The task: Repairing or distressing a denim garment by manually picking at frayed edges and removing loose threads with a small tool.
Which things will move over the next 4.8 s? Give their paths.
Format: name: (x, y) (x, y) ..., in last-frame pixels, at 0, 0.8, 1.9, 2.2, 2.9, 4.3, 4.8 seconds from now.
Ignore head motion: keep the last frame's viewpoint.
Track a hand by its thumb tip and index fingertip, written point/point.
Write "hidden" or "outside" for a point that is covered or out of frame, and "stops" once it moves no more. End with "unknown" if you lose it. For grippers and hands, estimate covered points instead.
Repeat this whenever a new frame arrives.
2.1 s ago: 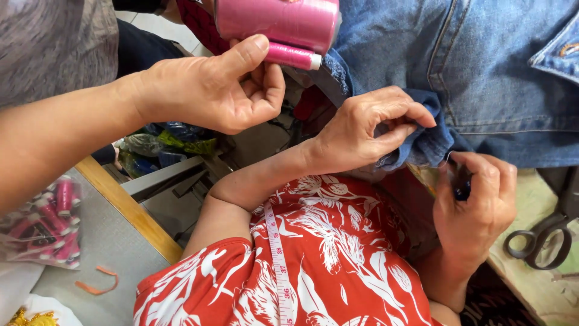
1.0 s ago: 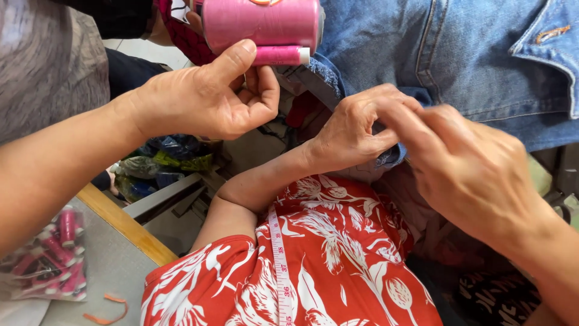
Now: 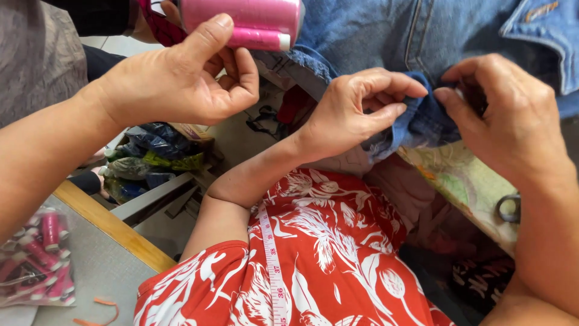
blue denim shorts: (430, 53) (436, 68) (433, 64) (427, 68) (438, 54) stops
small thread snips: (472, 98) (435, 117) (439, 119) (436, 118) (429, 138) (447, 153) (422, 157)
left hand: (403, 106)/(422, 93) (403, 107)/(414, 92) (406, 109)/(420, 97) (404, 108)/(417, 94) (401, 111)/(417, 101) (403, 104)/(414, 106) (379, 34)/outside
right hand: (446, 93)/(452, 79) (417, 113)/(424, 109) (412, 120)/(420, 115) (415, 113)/(423, 111) (410, 112)/(415, 107) (415, 129)/(419, 141) (403, 144)/(402, 140)

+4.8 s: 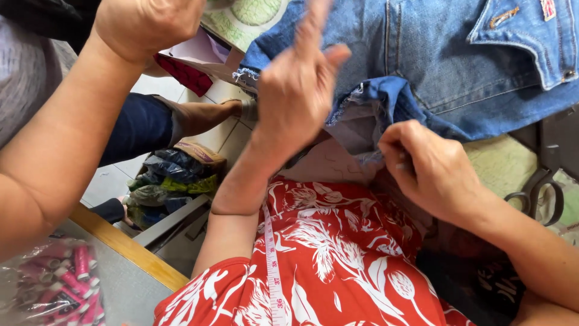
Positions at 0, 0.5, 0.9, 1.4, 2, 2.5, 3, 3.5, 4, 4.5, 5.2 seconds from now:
blue denim shorts: (409, 68) (408, 67) (405, 67) (405, 70) (407, 72) (407, 69) (408, 70) (409, 71) (408, 71) (406, 74) (416, 99)
small thread snips: (407, 165) (402, 160) (397, 159) (398, 163) (397, 163) (396, 163) (396, 162) (398, 163) (396, 162) (395, 172) (435, 141)
left hand: (348, 59)/(322, 8) (324, 5)/outside (322, 9)/outside (326, 14)/outside (325, 15)/outside (317, 5)/outside (326, 13)/outside (324, 32)/outside (323, 36)/(253, 2) (367, 127)/(357, 118) (386, 144)/(364, 123)
right hand: (388, 154)/(386, 150) (385, 149)/(384, 148) (381, 150)/(379, 148) (384, 153)/(381, 151) (384, 153)/(380, 150) (384, 152)/(379, 149) (383, 152)/(380, 151) (386, 152)/(382, 152) (385, 153)/(381, 151) (382, 173)/(381, 169) (402, 133)/(413, 122)

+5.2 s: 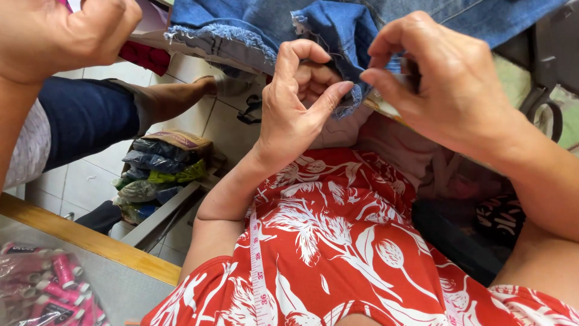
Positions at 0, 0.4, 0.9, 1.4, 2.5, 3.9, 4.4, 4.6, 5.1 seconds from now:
blue denim shorts: (380, 23) (359, 32) (344, 40) (339, 42) (336, 45) outside outside outside (367, 5)
small thread snips: (410, 72) (414, 58) (411, 51) (377, 80) (393, 60) (416, 61) (418, 62) (417, 65) (392, 89)
left hand: (352, 86)/(322, 65) (329, 92)/(315, 75) (310, 77)/(296, 45) (311, 56)/(306, 44) (312, 48)/(304, 41) (316, 61)/(310, 57) (312, 63)/(305, 56) (312, 63)/(309, 53) (330, 87)/(322, 73)
right hand: (372, 70)/(382, 53) (371, 64)/(374, 58) (373, 49)/(373, 40) (342, 62)/(346, 47) (359, 58)/(355, 50) (368, 67)/(376, 66) (371, 72)/(379, 69) (372, 73)/(378, 68) (356, 75)/(362, 68)

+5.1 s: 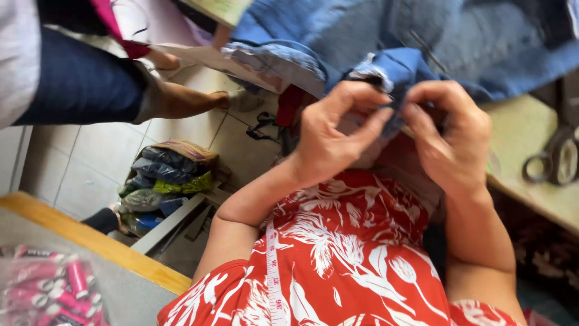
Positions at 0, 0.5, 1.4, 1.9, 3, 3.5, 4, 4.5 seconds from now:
blue denim shorts: (430, 43) (421, 81) (439, 94) (425, 90) (415, 86) stops
small thread snips: (441, 120) (431, 150) (488, 157) (443, 142) (418, 126) (416, 127) (416, 127) (421, 122)
left hand: (389, 114)/(384, 100) (384, 126)/(377, 109) (422, 105)/(424, 99) (410, 103)/(411, 77) (403, 102)/(399, 86) (402, 99)/(394, 79) (401, 102)/(395, 83) (399, 104)/(398, 83)
right hand: (405, 104)/(412, 98) (395, 128)/(403, 122) (460, 125)/(481, 118) (432, 128)/(436, 125) (406, 115)/(411, 118) (400, 116)/(406, 121) (404, 115)/(408, 119) (410, 111)/(413, 119)

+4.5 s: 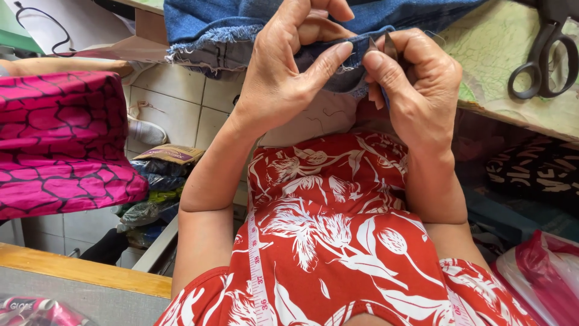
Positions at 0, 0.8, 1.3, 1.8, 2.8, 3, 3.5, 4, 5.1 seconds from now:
blue denim shorts: (364, 18) (366, 17) (360, 13) (364, 7) outside outside outside outside outside
small thread snips: (385, 62) (389, 58) (400, 71) (412, 48) (401, 77) (410, 70) (412, 78) (423, 79) (423, 91)
left hand: (351, 46)/(342, 18) (351, 44)/(345, 32) (344, 40)/(333, 14) (337, 41)/(331, 13) (351, 48)/(356, 41) (342, 51)/(362, 43) (328, 43)/(358, 34) (353, 58)/(371, 38) (354, 37)/(366, 53)
right hand: (370, 51)/(376, 60) (371, 48)/(377, 59) (381, 43)/(379, 56) (381, 34)/(386, 41) (376, 41)/(376, 43) (395, 36)/(386, 43) (379, 53)/(385, 55) (399, 53)/(402, 56) (380, 80)/(394, 79)

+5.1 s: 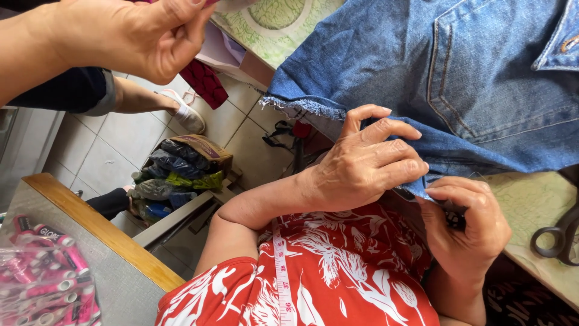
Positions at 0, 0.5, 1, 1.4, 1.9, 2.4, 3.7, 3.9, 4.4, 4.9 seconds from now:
blue denim shorts: (451, 91) (449, 93) (431, 109) (433, 116) (451, 158) (442, 171) (442, 163) (450, 142) (451, 122) (439, 121)
small thread snips: (454, 214) (453, 217) (429, 230) (420, 233) (431, 208) (450, 216) (474, 233) (465, 217) (460, 256) (492, 258)
left hand: (416, 159)/(420, 171) (410, 177)/(413, 185) (378, 187)/(395, 182) (390, 192)/(381, 181) (383, 186)/(380, 178) (387, 183)/(387, 178) (411, 197)/(414, 195) (419, 197)/(425, 198) (445, 210)/(447, 213) (448, 200)/(437, 163)
right hand: (421, 188)/(434, 194) (423, 197)/(436, 190) (396, 208)/(412, 198) (394, 207)/(401, 200) (397, 187)/(406, 190) (423, 203)/(431, 208) (444, 210)/(454, 221) (447, 204)/(455, 207) (443, 238)/(448, 236) (460, 234)/(468, 238)

